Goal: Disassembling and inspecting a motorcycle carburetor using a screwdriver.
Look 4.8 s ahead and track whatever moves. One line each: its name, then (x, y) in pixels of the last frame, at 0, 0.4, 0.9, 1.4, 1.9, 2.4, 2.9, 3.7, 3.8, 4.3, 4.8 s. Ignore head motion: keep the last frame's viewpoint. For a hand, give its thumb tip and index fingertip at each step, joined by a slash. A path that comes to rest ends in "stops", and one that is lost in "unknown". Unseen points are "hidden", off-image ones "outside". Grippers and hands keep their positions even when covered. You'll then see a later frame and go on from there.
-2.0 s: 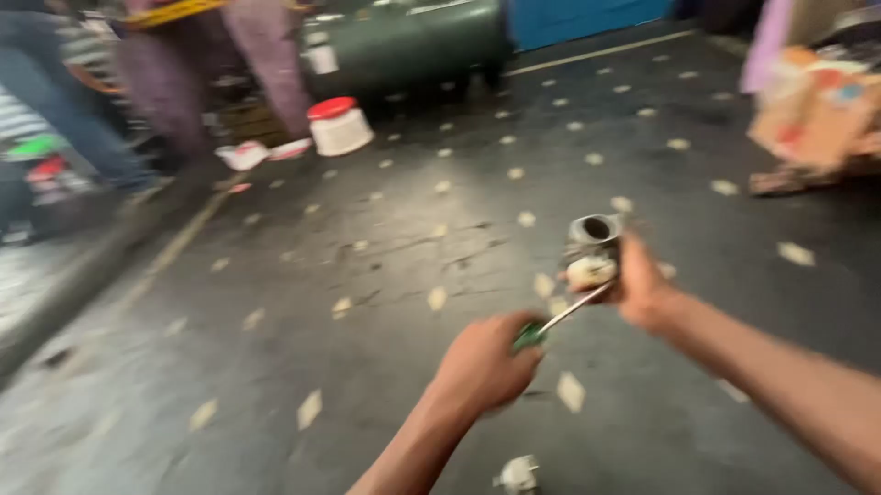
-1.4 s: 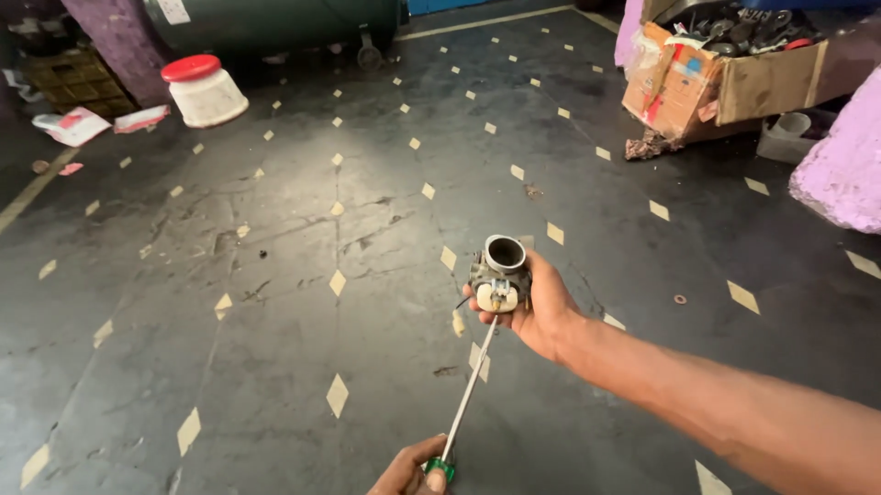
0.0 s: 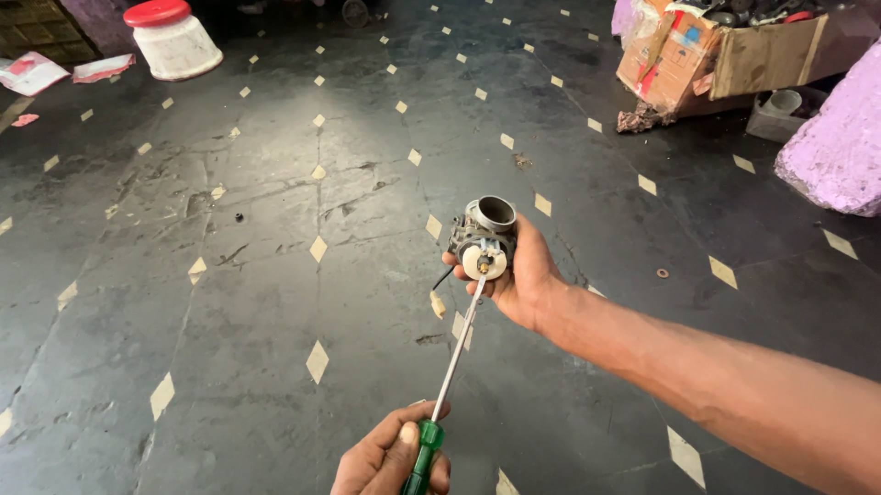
metal carburetor body: (485, 235) (485, 235) (495, 226) (498, 238) (496, 241) (474, 272) (465, 274) (466, 277) (464, 278) (467, 272) (466, 281)
green-handled screwdriver: (443, 396) (443, 397) (445, 391) (449, 398) (447, 399) (452, 417) (453, 409) (458, 406) (455, 406) (450, 405) (432, 478)
cream plastic carburetor float: (483, 261) (481, 260) (487, 256) (489, 269) (489, 270) (474, 302) (465, 306) (467, 308) (465, 309) (467, 305) (466, 314)
brass main jet: (483, 268) (479, 267) (484, 262) (487, 274) (488, 277) (474, 312) (466, 314) (468, 316) (466, 317) (465, 314) (467, 321)
left hand: (414, 426)/(439, 407) (416, 418)/(448, 407) (453, 419)/(439, 393) (441, 431)/(450, 417) (441, 416)/(448, 414) (448, 425)/(456, 436) (456, 418)/(458, 424) (453, 402)/(468, 415) (447, 399)/(464, 410) (447, 395)/(469, 404) (402, 471)/(402, 468)
right hand: (503, 209)/(463, 227) (503, 212)/(462, 226) (524, 200)/(483, 211) (517, 220)/(481, 231) (520, 220)/(482, 232) (491, 245)/(458, 265) (487, 250)/(451, 266) (483, 251)/(456, 267) (482, 253)/(455, 267) (486, 246)/(451, 269) (484, 259)/(447, 281)

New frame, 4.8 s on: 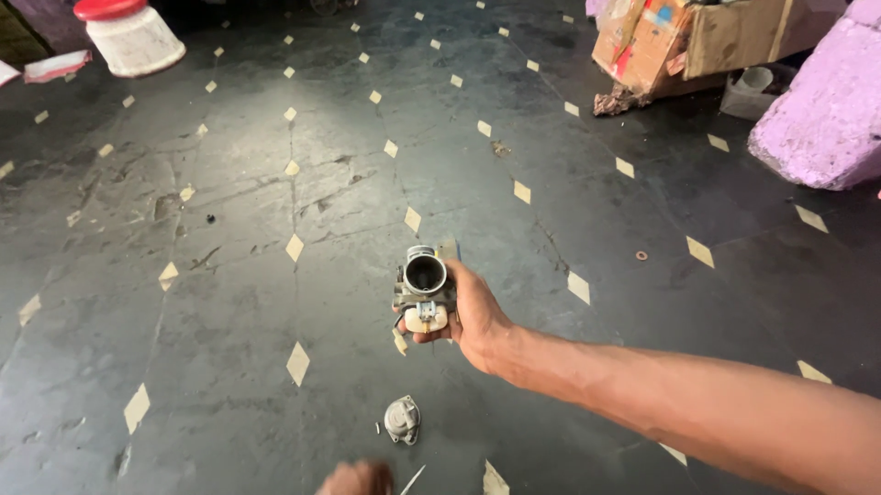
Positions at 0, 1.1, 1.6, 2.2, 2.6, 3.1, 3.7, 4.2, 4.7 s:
metal carburetor body: (425, 285) (412, 287) (408, 292) (410, 294) (411, 297) (407, 298) (409, 298) (411, 288) (412, 287)
green-handled screwdriver: (412, 481) outside stops
cream plastic carburetor float: (427, 319) (411, 321) (408, 324) (408, 327) (411, 329) (406, 330) (407, 331) (410, 319) (410, 318)
brass main jet: (428, 326) (409, 332) (405, 335) (405, 340) (408, 341) (404, 342) (406, 344) (418, 389) (384, 452)
left hand: (381, 476)/(381, 474) (389, 339)/(418, 358) (412, 337)/(411, 346) (391, 345)/(415, 360) (406, 346)/(415, 351) (399, 339)/(422, 348) (399, 340)/(425, 348) (408, 394)/(414, 415) (374, 377)/(372, 359)
right hand: (442, 261)/(407, 286) (433, 263)/(412, 275) (430, 268)/(410, 284) (430, 270)/(411, 284) (431, 273)/(412, 287) (428, 274)/(411, 289) (428, 272)/(412, 288) (432, 266)/(408, 277) (430, 265)/(396, 280)

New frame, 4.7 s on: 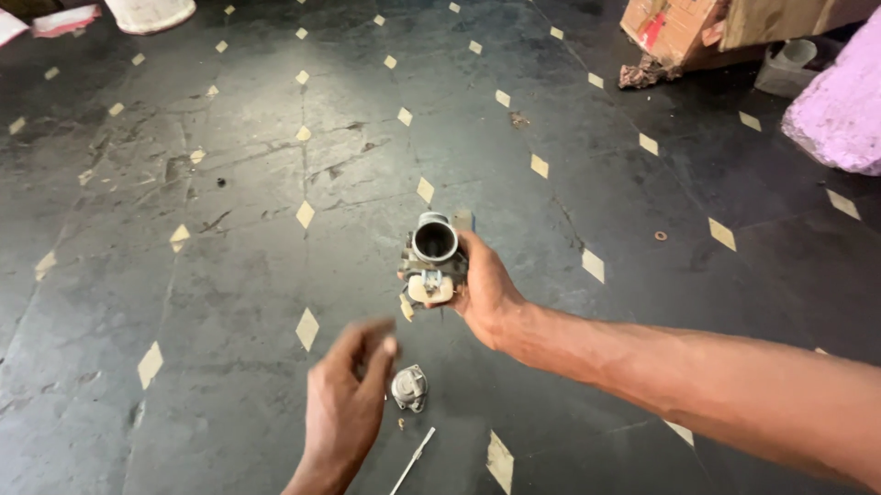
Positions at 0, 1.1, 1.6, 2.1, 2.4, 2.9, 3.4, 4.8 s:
metal carburetor body: (434, 256) (415, 269) (400, 332) (390, 348) (394, 350) (376, 354) (365, 365) (372, 363)
cream plastic carburetor float: (431, 287) (431, 299) (403, 344) (395, 361) (400, 363) (380, 365) (370, 370) (459, 342)
thin metal float pin: hidden hidden hidden hidden hidden hidden (464, 367) (471, 441)
left hand: (392, 344)/(390, 327) (424, 290)/(395, 218) (389, 300)/(398, 303) (388, 309)/(384, 315) (394, 311)/(390, 314) (375, 317)/(379, 317) (361, 327)/(358, 338) (371, 331)/(352, 337)
right hand: (454, 234)/(418, 247) (440, 247)/(399, 263) (415, 292)/(402, 360) (414, 333)/(407, 334) (419, 345)/(423, 343) (441, 331)/(443, 335) (479, 360)/(480, 363) (450, 355)/(454, 314)

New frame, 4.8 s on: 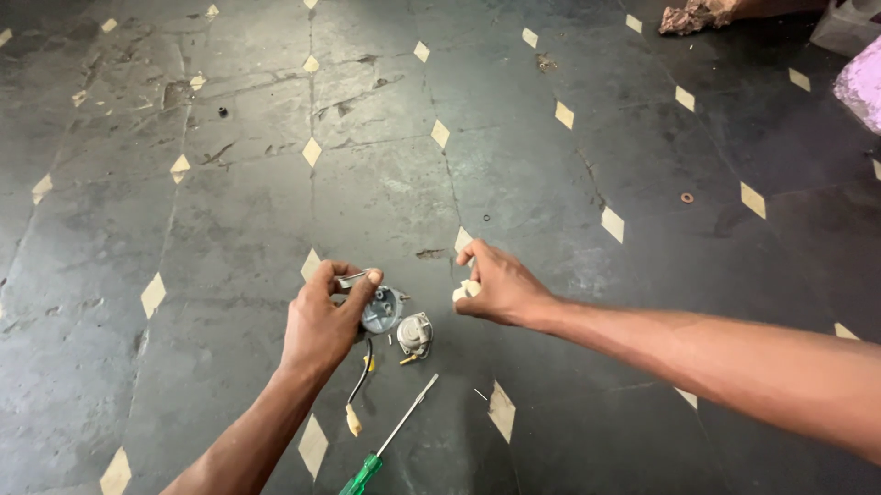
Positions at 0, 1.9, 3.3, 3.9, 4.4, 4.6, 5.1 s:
metal carburetor body: (377, 307) (466, 226) (472, 205) (471, 205) (471, 206) (472, 207) (477, 201)
green-handled screwdriver: (388, 441) (429, 361) (400, 335) (401, 338) (398, 336) (399, 336) (415, 329)
cream plastic carburetor float: (467, 290) (438, 317) stops
left hand: (376, 274)/(356, 280) (407, 404)/(411, 386) (404, 368)/(395, 340) (406, 370)/(395, 341) (399, 369)/(389, 340) (400, 368)/(391, 338) (417, 374)/(406, 327)
right hand: (458, 303)/(463, 261) (467, 178)/(456, 200) (481, 153)/(459, 183) (480, 152)/(458, 184) (482, 153)/(460, 182) (482, 151)/(461, 182) (488, 151)/(472, 179)

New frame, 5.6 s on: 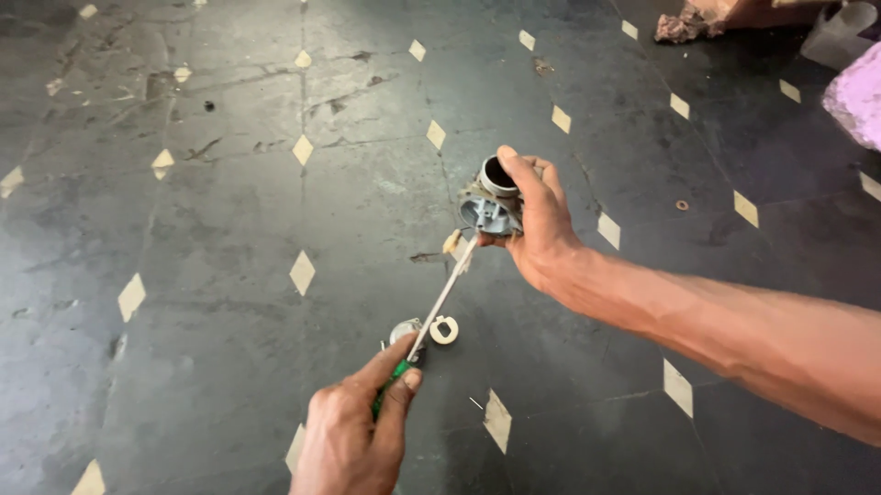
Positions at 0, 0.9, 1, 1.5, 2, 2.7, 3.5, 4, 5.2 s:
metal carburetor body: (494, 201) (493, 200) (497, 203) (499, 187) (500, 170) (514, 172) (503, 179) (508, 182) (504, 191)
green-handled screwdriver: (420, 340) (429, 336) (432, 346) (432, 323) (437, 312) (452, 312) (443, 335) (442, 330) (439, 337)
left hand: (411, 375)/(407, 333) (429, 362)/(432, 360) (419, 353)/(438, 356) (440, 348)/(426, 331) (437, 333)/(433, 323) (451, 331)/(432, 318) (424, 340)/(453, 338) (418, 332)/(445, 353) (412, 334)/(436, 369)
right hand: (511, 152)/(511, 163) (509, 153)/(510, 162) (511, 153)/(514, 162) (512, 139)/(513, 150) (514, 120)/(518, 127) (530, 123)/(530, 135) (517, 130)/(518, 141) (520, 136)/(523, 146) (516, 145)/(517, 157)

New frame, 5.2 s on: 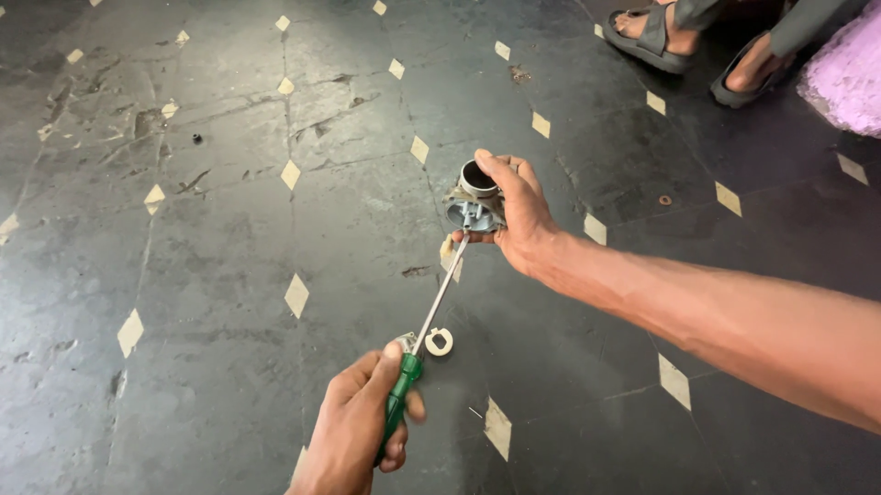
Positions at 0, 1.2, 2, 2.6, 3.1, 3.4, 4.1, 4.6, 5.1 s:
metal carburetor body: (476, 199) (448, 226) (439, 232) (437, 235) (435, 240) (437, 237) (444, 230) (448, 242) (458, 262)
green-handled screwdriver: (417, 346) hidden (409, 457) stops
small pilot jet: hidden hidden (431, 267) (430, 272) (428, 276) (430, 275) (434, 369) hidden hidden
right hand: (483, 155)/(488, 165) (453, 174)/(455, 185) (445, 186)/(448, 192) (442, 192)/(447, 195) (440, 193)/(444, 197) (442, 192)/(448, 195) (450, 183)/(450, 190) (456, 181)/(438, 201) (451, 199)/(426, 210)

